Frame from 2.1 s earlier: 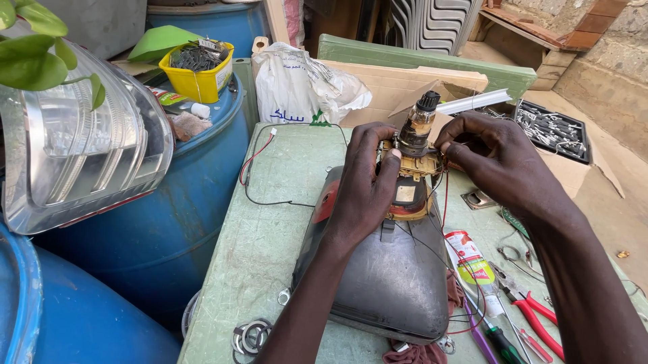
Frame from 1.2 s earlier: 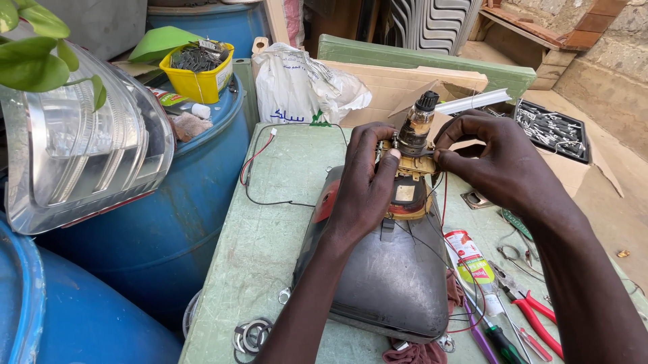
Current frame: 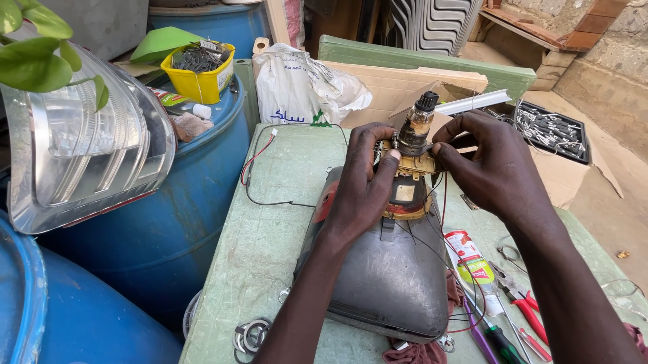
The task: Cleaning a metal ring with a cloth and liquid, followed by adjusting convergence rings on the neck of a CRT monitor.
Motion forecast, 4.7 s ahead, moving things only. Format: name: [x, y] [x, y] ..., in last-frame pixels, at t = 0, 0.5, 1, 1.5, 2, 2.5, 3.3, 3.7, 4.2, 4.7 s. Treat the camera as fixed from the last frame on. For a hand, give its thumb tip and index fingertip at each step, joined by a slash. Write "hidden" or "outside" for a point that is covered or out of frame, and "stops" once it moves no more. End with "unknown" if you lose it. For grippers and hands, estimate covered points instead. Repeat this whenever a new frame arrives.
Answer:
right hand: [439, 146]/[437, 152] [437, 144]/[434, 150] [421, 141]/[415, 137] [427, 148]/[426, 139] [417, 150]/[418, 147] [410, 155]/[412, 147] [418, 153]/[419, 148] [467, 174]/[463, 173] outside/[410, 360] [418, 359]/[413, 351]

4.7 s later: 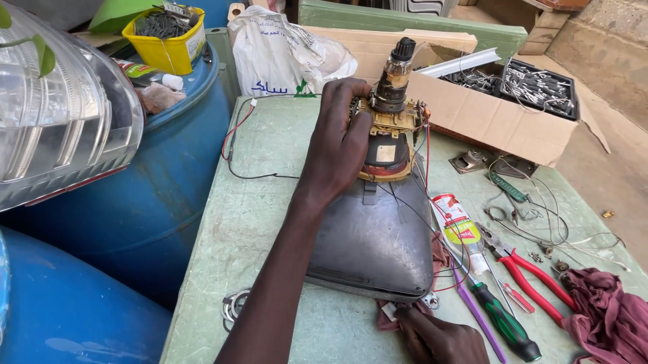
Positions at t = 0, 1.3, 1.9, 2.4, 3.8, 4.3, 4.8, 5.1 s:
thin dark convergence ring: hidden hidden hidden [263, 304] [411, 143] [417, 135] [417, 148] [412, 139]
small maroon cloth: [390, 316] [402, 327] [402, 327] [402, 327] hidden hidden hidden hidden
left hand: [362, 114]/[374, 96] [366, 116]/[373, 94] [377, 118]/[379, 88] [327, 97]/[326, 48] [439, 107]/[441, 144] [446, 106]/[455, 111] [423, 101]/[435, 126] [421, 103]/[433, 116]
right hand: [406, 321]/[402, 314] [469, 295]/[469, 269] unknown

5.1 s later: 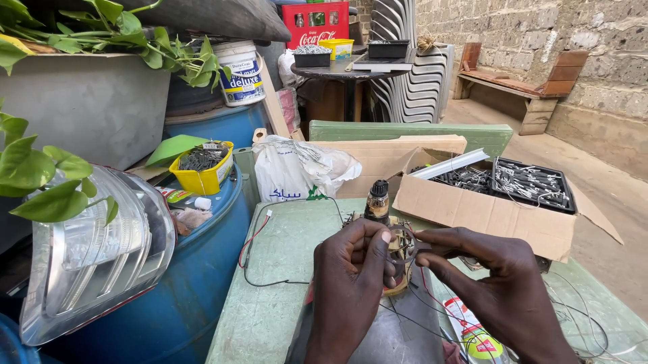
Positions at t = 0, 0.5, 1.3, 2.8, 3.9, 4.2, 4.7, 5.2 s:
CRT picture tube with yoke: [387, 308] [387, 308] [373, 304] [390, 311] [368, 310] [374, 316] stops
thin dark convergence ring: [403, 245] [429, 223] [429, 225] [508, 215] [441, 269] [433, 259] stops
left hand: [387, 232]/[399, 241] [325, 219]/[334, 199] [368, 249]/[365, 206] [407, 260]/[361, 230] [312, 246]/[289, 278] [343, 239]/[351, 222] [340, 243]/[356, 231] [346, 233]/[352, 232]
right hand: [421, 264]/[416, 238] [445, 240]/[442, 232] [445, 226]/[435, 239] [526, 238]/[518, 248] [452, 285]/[442, 286] [445, 272]/[439, 277] stops

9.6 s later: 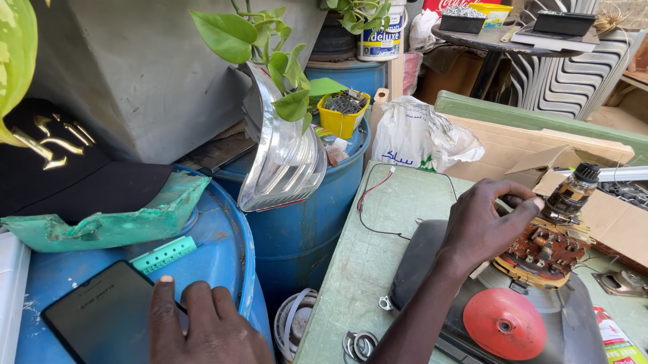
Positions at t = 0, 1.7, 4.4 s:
CRT picture tube with yoke: [511, 290] [511, 290] [548, 290]
left hand: [536, 205]/[533, 204] [535, 202]/[540, 195] [602, 203]/[577, 179]

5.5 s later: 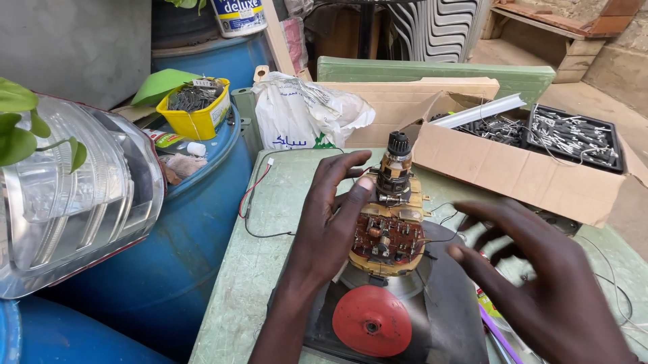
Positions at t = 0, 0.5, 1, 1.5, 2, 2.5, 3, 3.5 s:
left hand: [363, 181]/[373, 155] [358, 197]/[362, 184] [361, 202]/[370, 201] [377, 201]/[378, 202] [375, 201]/[378, 204] [375, 202]/[378, 204] [362, 196]/[369, 198] [380, 194]/[383, 170]
right hand: [452, 257]/[449, 218] [427, 230]/[427, 203] [436, 225]/[433, 201] [419, 210]/[418, 202] [409, 207]/[412, 208] [412, 202]/[415, 208] [439, 210]/[432, 207] [438, 215]/[429, 216]

